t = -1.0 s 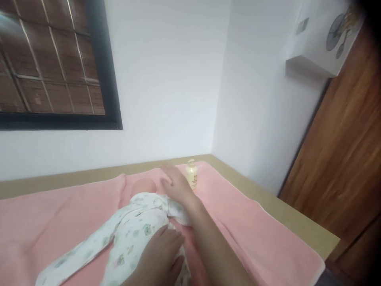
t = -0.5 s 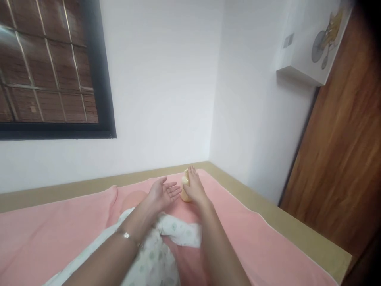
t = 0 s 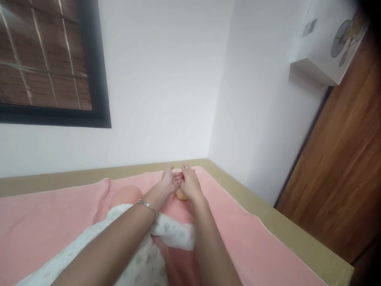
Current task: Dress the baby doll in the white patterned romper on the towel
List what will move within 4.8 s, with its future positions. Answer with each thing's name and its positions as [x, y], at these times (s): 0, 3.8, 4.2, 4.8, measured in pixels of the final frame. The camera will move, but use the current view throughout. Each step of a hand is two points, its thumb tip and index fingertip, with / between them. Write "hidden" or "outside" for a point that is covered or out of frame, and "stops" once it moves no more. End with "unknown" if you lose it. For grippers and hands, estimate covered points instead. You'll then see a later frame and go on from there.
left hand: [175, 166]/[185, 172] outside/[130, 254] outside/[127, 269] outside/[130, 265]
right hand: [186, 182]/[181, 166] [145, 187]/[136, 182] [75, 259]/[70, 270] [108, 252]/[97, 238]

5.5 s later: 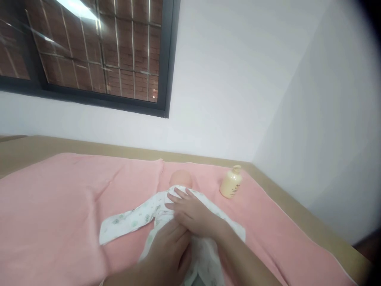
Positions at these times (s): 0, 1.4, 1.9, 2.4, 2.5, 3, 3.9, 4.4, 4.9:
left hand: [189, 245]/[205, 225] [191, 248]/[205, 229] [189, 246]/[204, 228] [187, 239]/[197, 227] [186, 238]/[197, 223] [182, 244]/[197, 229] [182, 225]/[185, 233] [174, 188]/[169, 192] [174, 192]/[171, 197]
right hand: [179, 211]/[167, 204] [179, 217]/[173, 202] [178, 213]/[169, 203] [176, 209]/[164, 205] [173, 207]/[162, 202] [175, 204]/[172, 193] [176, 206]/[172, 215] [189, 186]/[188, 196] [186, 189]/[187, 198]

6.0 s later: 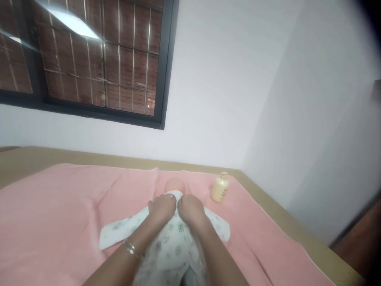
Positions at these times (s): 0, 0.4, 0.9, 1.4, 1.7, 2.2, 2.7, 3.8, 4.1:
baby doll in white patterned romper: [174, 234] [172, 240] stops

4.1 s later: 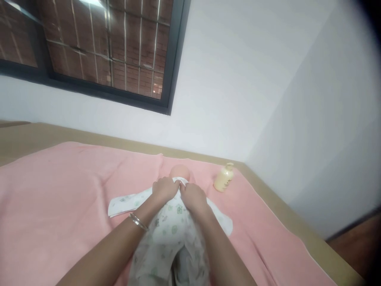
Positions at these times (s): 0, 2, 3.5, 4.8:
right hand: [181, 183]/[185, 191] [182, 187]/[182, 195] [186, 179]/[187, 187] [190, 181]/[187, 188]

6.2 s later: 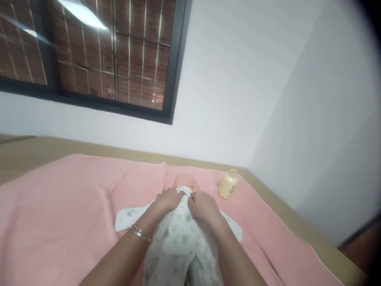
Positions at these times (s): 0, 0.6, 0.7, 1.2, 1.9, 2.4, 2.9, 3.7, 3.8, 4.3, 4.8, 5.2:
right hand: [192, 196]/[193, 203] [191, 201]/[192, 206] [192, 195]/[193, 201] [194, 197]/[193, 201] [195, 193]/[193, 200] [192, 196]/[192, 198] [192, 197]/[194, 204] [192, 190]/[194, 195] stops

